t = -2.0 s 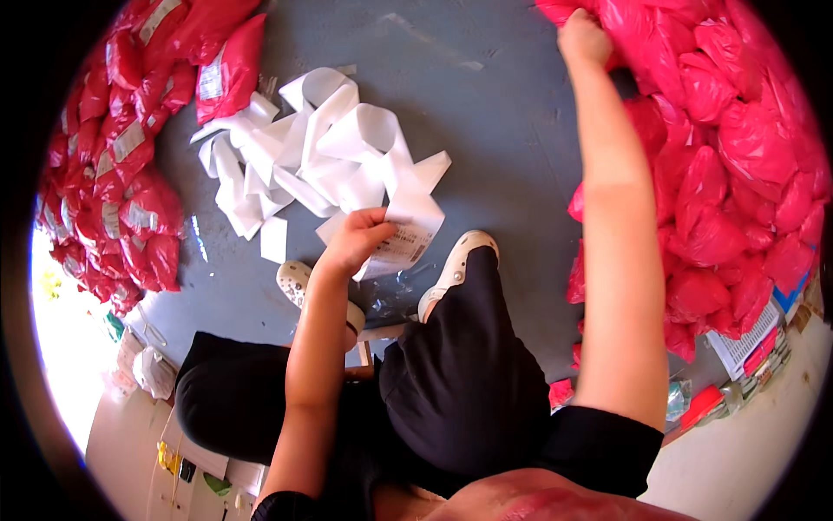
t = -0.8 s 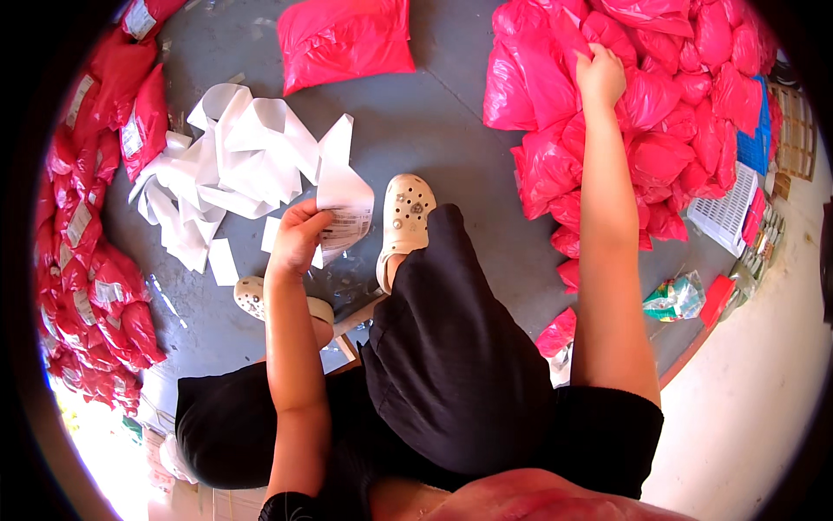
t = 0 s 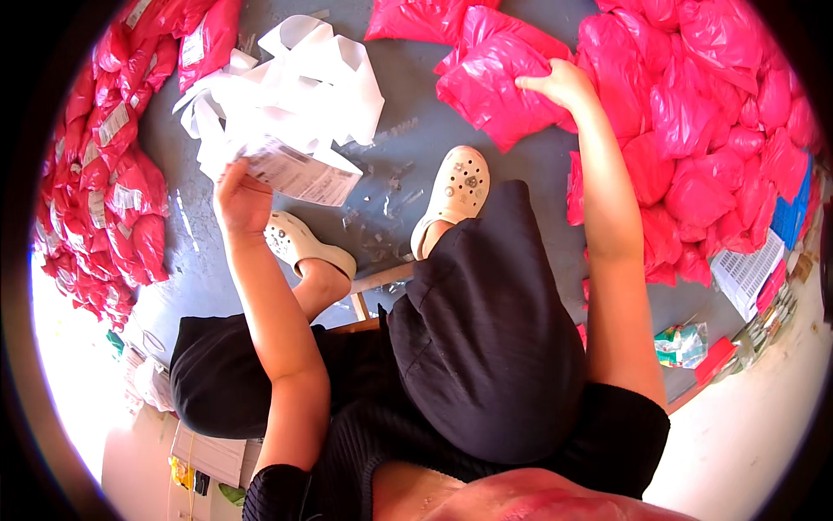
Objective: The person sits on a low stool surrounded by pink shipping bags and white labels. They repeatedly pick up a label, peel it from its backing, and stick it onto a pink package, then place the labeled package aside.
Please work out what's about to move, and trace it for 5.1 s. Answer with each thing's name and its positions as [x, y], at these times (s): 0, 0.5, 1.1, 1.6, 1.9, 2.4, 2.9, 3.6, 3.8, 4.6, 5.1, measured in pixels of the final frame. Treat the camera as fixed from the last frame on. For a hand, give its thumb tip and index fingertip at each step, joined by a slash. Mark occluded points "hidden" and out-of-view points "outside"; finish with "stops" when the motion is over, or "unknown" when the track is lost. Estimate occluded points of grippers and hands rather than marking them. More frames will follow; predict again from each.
long white label backing strip: [286, 104] [253, 115] [234, 109] [274, 90] [286, 100] [285, 108] [289, 108] [306, 109] [305, 110] [267, 102] [289, 117]
pink shipping package: [501, 89] [439, 85] [403, 17] stops
white shipping label: hidden hidden hidden [385, 69] [401, 77] [401, 86] [420, 132] [533, 60] [525, 52] stops
white shipping label: hidden hidden hidden hidden hidden hidden hidden [381, 207] [373, 200] [417, 81] [417, 108]
left hand: [236, 167]/[238, 143] [112, 325]/[101, 317] [234, 161]/[226, 146] [389, 97]/[394, 81] [408, 124]/[414, 111] [408, 132]/[417, 131] [393, 165]/[395, 170] [363, 194]/[384, 185] [356, 193]/[375, 185] [378, 84]/[384, 67] [404, 137]/[411, 133]
right hand: [524, 84]/[541, 67] [476, 76]/[477, 57] outside [418, 55]/[434, 21] [412, 102]/[413, 87] [417, 124]/[416, 110] [438, 122]/[439, 126] [512, 93]/[522, 94] [525, 82]/[535, 78] [422, 97]/[444, 74] [429, 118]/[436, 89]

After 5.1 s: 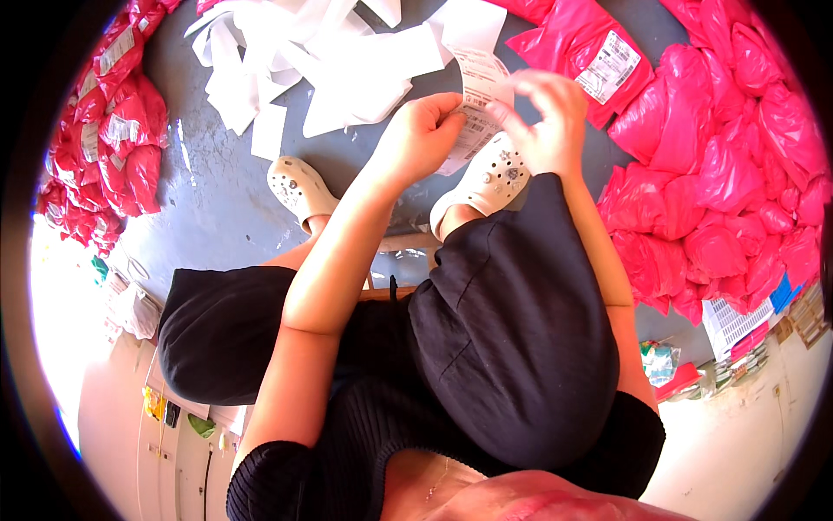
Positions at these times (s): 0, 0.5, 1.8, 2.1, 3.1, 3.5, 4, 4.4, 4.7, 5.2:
long white label backing strip: [325, 65] [327, 55] [281, 46] [297, 82] [267, 47] [301, 36] [298, 37] [298, 34] [291, 36] [294, 43]
white shipping label: [479, 85] [559, 65] outside stops
white shipping label: hidden [386, 170] [417, 72] [439, 110] [397, 64] outside outside outside outside hidden
left hand: [459, 116]/[466, 111] [385, 141]/[400, 135] [376, 44]/[383, 25] [431, 85]/[423, 44] [358, 52]/[390, 37] [218, 63]/[224, 47] [235, 53]/[240, 37] [246, 48]/[252, 33] [236, 61]/[242, 45] [240, 79]/[244, 60]
right hand: [494, 105]/[513, 76] [603, 46]/[601, 50] [511, 14]/outside [454, 82]/[443, 59] [411, 48]/[410, 43] unknown

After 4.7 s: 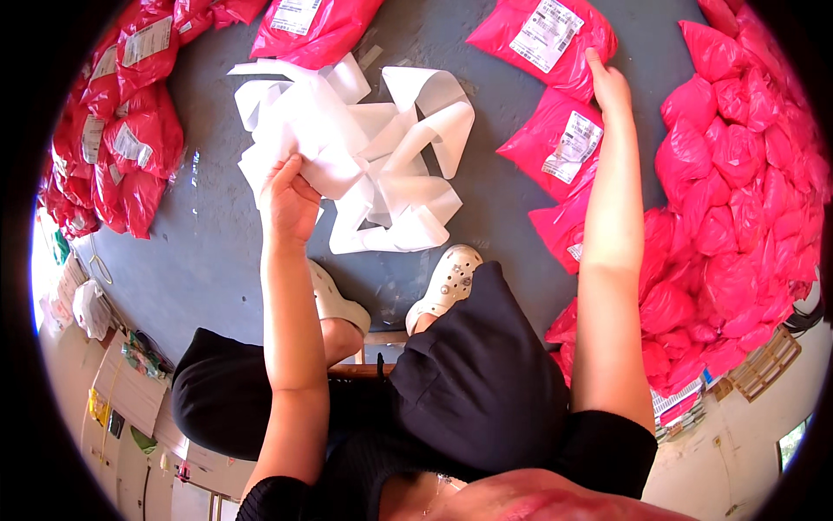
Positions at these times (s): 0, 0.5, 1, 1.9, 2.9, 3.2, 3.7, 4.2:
long white label backing strip: [354, 150] [356, 157] [346, 158] [404, 168] hidden hidden hidden hidden
pink shipping package: [553, 143] [553, 143] [546, 104] hidden hidden hidden hidden hidden
white shipping label: [301, 224] [301, 224] [301, 224] [301, 224] [301, 224] [304, 210] [280, 212] [484, 338]
white shipping label: [573, 146] [573, 146] [565, 119] hidden hidden hidden hidden hidden
left hand: [293, 157]/[299, 133] [294, 179]/[298, 153] [329, 190]/[340, 175] [418, 192]/[427, 151] [299, 215]/[271, 203] [311, 221]/[292, 207] [299, 207]/[294, 192] [457, 340]/[492, 314]
right hand: [582, 52]/[598, 70] outside [568, 57]/[585, 44] [731, 122]/[721, 80] [517, 345]/[515, 329] [515, 341]/[515, 325] [514, 329]/[516, 315] [501, 303]/[504, 272]

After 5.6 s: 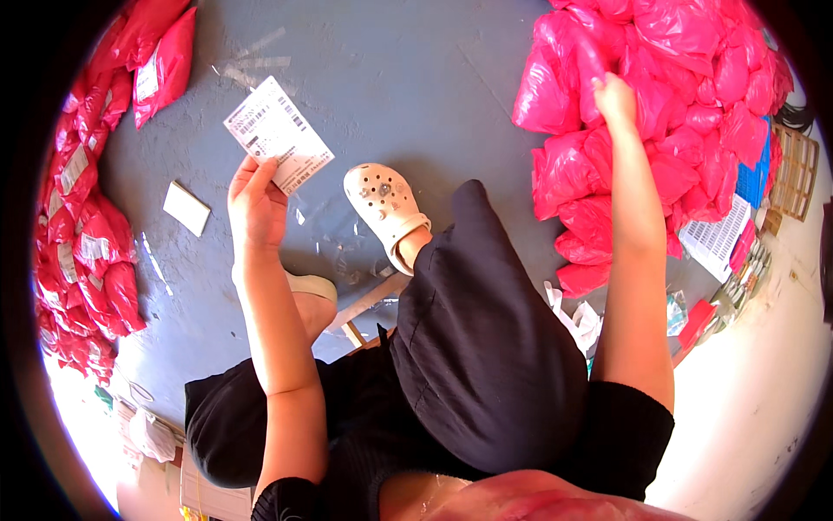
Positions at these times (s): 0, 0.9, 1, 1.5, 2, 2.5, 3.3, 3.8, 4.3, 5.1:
pink shipping package: [562, 72] [305, 107] stops
white shipping label: [279, 134] [365, 156] [360, 159] [296, 112] [290, 121] [313, 109] [315, 109] [306, 116] [316, 115] [431, 136]
left hand: [265, 163]/[272, 144] [324, 138]/[329, 128] [306, 131]/[318, 131] [299, 141]/[308, 138] [295, 147]/[306, 141] [324, 145]/[326, 134] [342, 139]/[342, 131] [339, 138]/[336, 138] [347, 149]/[338, 147] [237, 203]/[238, 197]
right hand: [591, 77]/[600, 79] [360, 116]/[348, 65] [354, 118]/[339, 79] [319, 146]/[319, 129] [330, 147]/[323, 134] [350, 139]/[342, 130] [357, 139]/[353, 125] [351, 146]/[352, 130] [361, 138]/[364, 130] [468, 117]/[457, 111]

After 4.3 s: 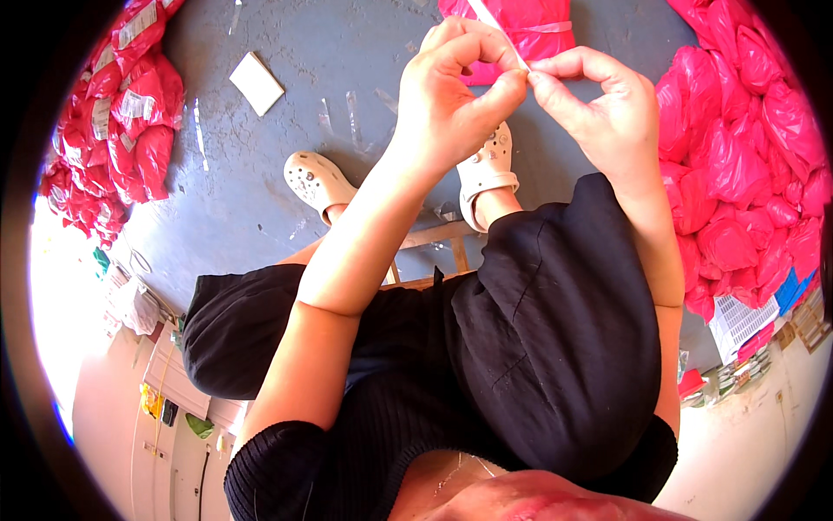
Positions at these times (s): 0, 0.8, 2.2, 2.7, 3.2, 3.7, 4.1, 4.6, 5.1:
pink shipping package: [510, 26] [510, 26] [510, 26] [510, 26] outside hidden hidden hidden hidden
white shipping label: [495, 29] [570, 108] [528, 36] [522, 27] outside hidden hidden hidden hidden
folded stack of shipping labels: [256, 83] [256, 83] [256, 83] [256, 83] [256, 83] [256, 83] [268, 77] [283, 44] [732, 301]
small white backing sheet: hidden [342, 82] [385, 90] [377, 92] [391, 104] [469, 94] [500, 170] [526, 252] [541, 311]
left hand: [514, 79]/[505, 72] [326, 89]/[330, 83] [362, 94]/[377, 89] [355, 99]/[369, 96] [372, 114]/[385, 107] [365, 94]/[368, 76] [277, 77]/[247, 104] [292, 43]/[285, 46] [715, 218]/[712, 141]
right hand: [538, 76]/[541, 71] [617, 109]/[610, 98] outside [514, 15]/outside outside [462, 111]/[460, 95] [576, 198]/[579, 189] [572, 211]/[571, 201] [762, 256]/[746, 182]

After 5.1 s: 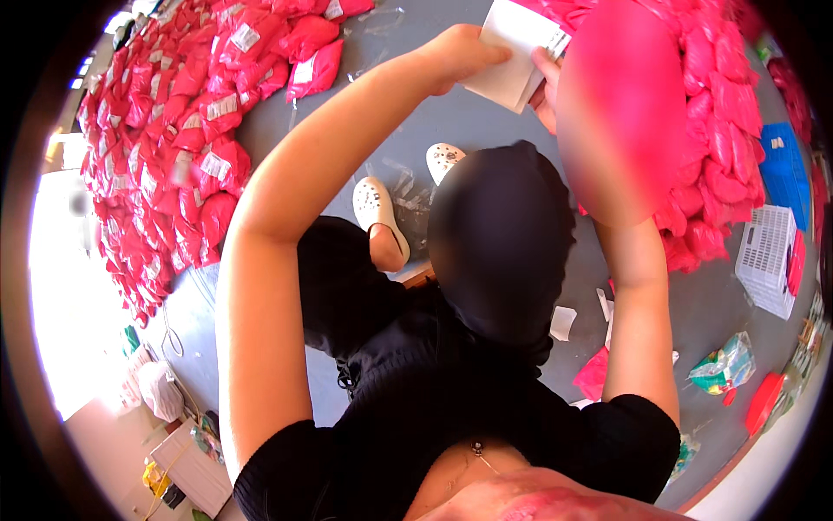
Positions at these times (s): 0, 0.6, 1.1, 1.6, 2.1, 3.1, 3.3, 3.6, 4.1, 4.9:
folded stack of shipping labels: [514, 55] [693, 114] [669, 68] [601, 42] [543, 54] [478, 69] [480, 66] [484, 72] [490, 64] [483, 64]
left hand: [502, 57]/[497, 49] [650, 57]/[645, 50] [621, 24]/[629, 6] [520, 37]/[553, 37] [489, 73]/[488, 34] [436, 103]/[440, 99] [430, 106]/[442, 101] [437, 98]/[449, 93] [457, 90]/[456, 84] [463, 102]/[476, 65]
right hand: [541, 47]/[520, 45] [698, 106]/[677, 91] [679, 79]/[663, 71] [651, 37]/[642, 35] [599, 56]/[592, 56] [550, 36]/[541, 32] [548, 35]/[538, 32] [537, 47]/[529, 46] [524, 49]/[515, 44] [497, 68]/[482, 72]

